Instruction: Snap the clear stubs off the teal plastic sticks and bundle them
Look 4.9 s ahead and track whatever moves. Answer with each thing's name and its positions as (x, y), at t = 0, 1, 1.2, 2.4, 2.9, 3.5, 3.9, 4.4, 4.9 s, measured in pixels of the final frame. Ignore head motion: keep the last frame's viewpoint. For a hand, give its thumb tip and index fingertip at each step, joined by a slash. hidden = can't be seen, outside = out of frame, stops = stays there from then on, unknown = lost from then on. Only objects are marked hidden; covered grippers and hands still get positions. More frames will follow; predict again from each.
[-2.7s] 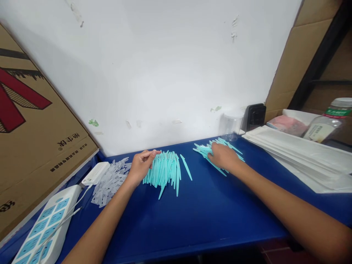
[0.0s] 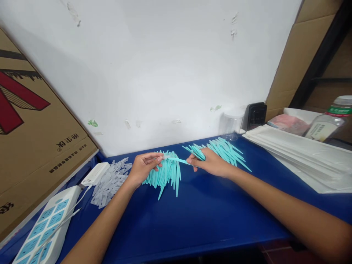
handful of teal plastic sticks: (197, 153) (195, 156) (201, 147) (191, 164) (194, 161) (202, 148) (197, 147) (196, 151) (196, 151)
teal plastic stick: hidden hidden hidden hidden hidden (191, 152) (182, 151) (179, 156) (178, 156)
clear plastic cap: hidden hidden hidden hidden (130, 164) (137, 155) (147, 152) (155, 153) (157, 154)
left hand: (163, 159)/(164, 156) (165, 164)/(166, 161) (145, 155)/(144, 154) (131, 169)/(127, 170) (133, 167)/(131, 169) (143, 155)/(140, 155) (151, 153)/(151, 148) (152, 151)/(152, 153) (155, 153)/(154, 156)
right hand: (188, 160)/(191, 168) (188, 165)/(191, 172) (200, 153)/(204, 157) (195, 171)/(200, 172) (200, 169)/(205, 169) (203, 152)/(207, 154) (194, 151)/(196, 153) (190, 157)/(192, 151) (190, 156)/(193, 155)

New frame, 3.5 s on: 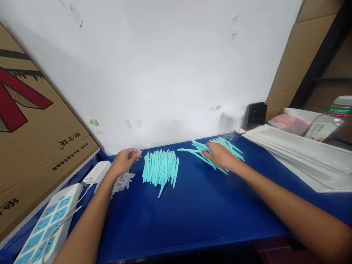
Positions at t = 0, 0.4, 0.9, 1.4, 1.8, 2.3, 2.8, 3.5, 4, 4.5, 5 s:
handful of teal plastic sticks: (202, 147) (196, 146) (196, 150) (195, 150) (196, 150) (212, 135) (208, 139) (196, 152) stops
teal plastic stick: (191, 151) (182, 150) (179, 155) (178, 155) (179, 155) hidden hidden hidden hidden hidden hidden
clear plastic cap: (138, 153) (147, 151) (156, 152) (158, 152) (163, 153) hidden hidden hidden hidden hidden hidden
clear plastic cap: hidden hidden hidden hidden hidden hidden (157, 156) (166, 157) (169, 157) stops
left hand: (143, 154)/(141, 154) (151, 152)/(151, 147) (153, 149)/(153, 152) (155, 151)/(154, 154) (160, 153)/(158, 156) (150, 145)/(153, 150) (157, 150)/(156, 155) (162, 154)/(164, 154) (164, 156)/(166, 154) stops
right hand: (203, 151)/(207, 153) (194, 150)/(196, 152) (190, 156)/(192, 151) (190, 155)/(193, 154) (189, 157)/(196, 161) (212, 143)/(217, 145) (203, 145)/(206, 150) (187, 161)/(188, 167) (188, 158)/(192, 167) (188, 159)/(190, 165) (191, 160)/(191, 165)

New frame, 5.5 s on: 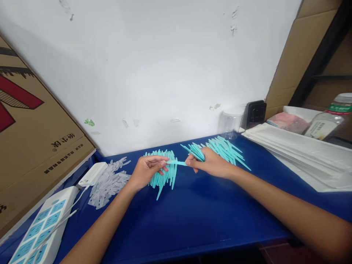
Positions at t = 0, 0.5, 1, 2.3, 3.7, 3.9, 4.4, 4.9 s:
handful of teal plastic sticks: (196, 153) (195, 156) (188, 162) (191, 157) (200, 147) (199, 149) (193, 158) (201, 150)
teal plastic stick: (182, 164) (188, 169) hidden hidden hidden hidden hidden hidden
teal plastic stick: hidden hidden hidden hidden (181, 156) (181, 158) (180, 170) hidden
clear plastic cap: hidden hidden hidden (141, 155) (165, 159) (166, 161) (170, 167) hidden
left hand: (168, 163)/(170, 160) (169, 164)/(171, 160) (122, 160)/(123, 159) (142, 155)/(142, 155) (160, 160)/(161, 158) (162, 161)/(162, 161) (168, 165)/(168, 164) (125, 157)/(127, 154)
right hand: (187, 163)/(189, 169) (188, 167)/(188, 173) (191, 165)/(184, 163) (195, 164)/(196, 162) (187, 155)/(187, 155) (185, 159)/(185, 158) (182, 175)/(184, 175) (201, 155)/(204, 154)

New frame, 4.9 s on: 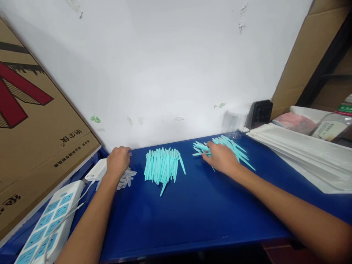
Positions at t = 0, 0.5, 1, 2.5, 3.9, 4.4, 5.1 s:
handful of teal plastic sticks: (205, 148) (188, 172) (194, 161) (202, 146) (203, 145) (200, 151) (216, 130)
clear plastic cap: hidden hidden (129, 157) (167, 156) (166, 155) (171, 159) hidden
left hand: (130, 153)/(131, 151) (127, 159)/(131, 155) (127, 161)/(128, 160) (164, 160)/(165, 157) (163, 158)/(163, 156) (168, 162)/(169, 159) (164, 155)/(165, 155)
right hand: (205, 153)/(208, 152) (193, 173)/(185, 170) (196, 164)/(200, 165) (195, 150)/(195, 159) (195, 149)/(195, 156) (192, 159)/(193, 167) (208, 138)/(211, 142)

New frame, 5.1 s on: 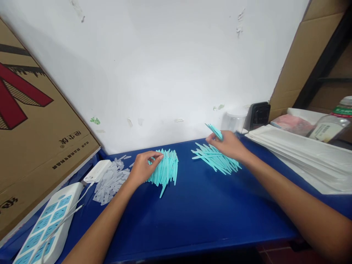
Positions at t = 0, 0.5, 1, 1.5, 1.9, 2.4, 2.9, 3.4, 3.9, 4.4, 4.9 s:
handful of teal plastic sticks: (215, 132) (192, 157) (198, 151) stops
teal plastic stick: hidden hidden (189, 154) (188, 156) (188, 154) (188, 153) (187, 154) (186, 158) (185, 160) stops
clear plastic cap: hidden hidden hidden hidden hidden hidden (151, 152) (167, 155) (168, 157) (170, 158) (173, 160)
left hand: (163, 156)/(165, 157) (164, 157)/(165, 157) (153, 153)/(154, 154) (129, 158)/(127, 158) (137, 163)/(135, 164) (136, 161)/(139, 158) (151, 151)/(150, 151) (164, 157)/(163, 154) (164, 156)/(165, 157) (165, 156)/(166, 157) (169, 159)/(169, 159)
right hand: (207, 140)/(210, 144) (186, 161)/(185, 166) (190, 156)/(198, 163) (191, 156)/(197, 165) (193, 155)/(195, 164) (193, 153)/(195, 163) (192, 154)/(194, 163) (191, 154)/(197, 168) (191, 157)/(196, 170) (191, 155)/(196, 168) (190, 157)/(195, 169)

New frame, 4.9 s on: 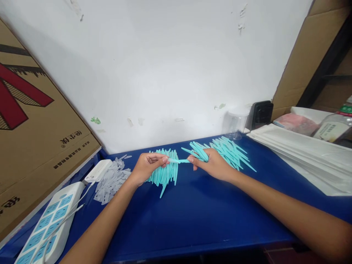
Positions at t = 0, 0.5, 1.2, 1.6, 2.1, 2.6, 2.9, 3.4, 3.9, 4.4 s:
handful of teal plastic sticks: (199, 152) (197, 156) (212, 138) (206, 144) (202, 147) (201, 147) (201, 147) (198, 152) (195, 156) (202, 145)
teal plastic stick: hidden hidden hidden hidden hidden (190, 152) (190, 151) (185, 158) (183, 162) hidden
clear plastic cap: hidden hidden hidden hidden hidden (136, 152) (157, 152) (172, 158) (174, 161) hidden
left hand: (168, 159)/(169, 159) (170, 159)/(171, 159) (133, 154)/(132, 154) (126, 158)/(127, 155) (133, 159)/(131, 160) (137, 155)/(139, 153) (156, 152)/(157, 150) (168, 159)/(167, 156) (172, 162)/(170, 159) (152, 153)/(152, 151)
right hand: (189, 158)/(194, 170) (189, 161)/(196, 167) (210, 141)/(216, 143) (206, 146)/(207, 149) (201, 148)/(202, 152) (194, 152)/(194, 154) (194, 151)/(191, 151) (190, 157)/(189, 159) (189, 161)/(186, 161) (197, 149)/(204, 156)

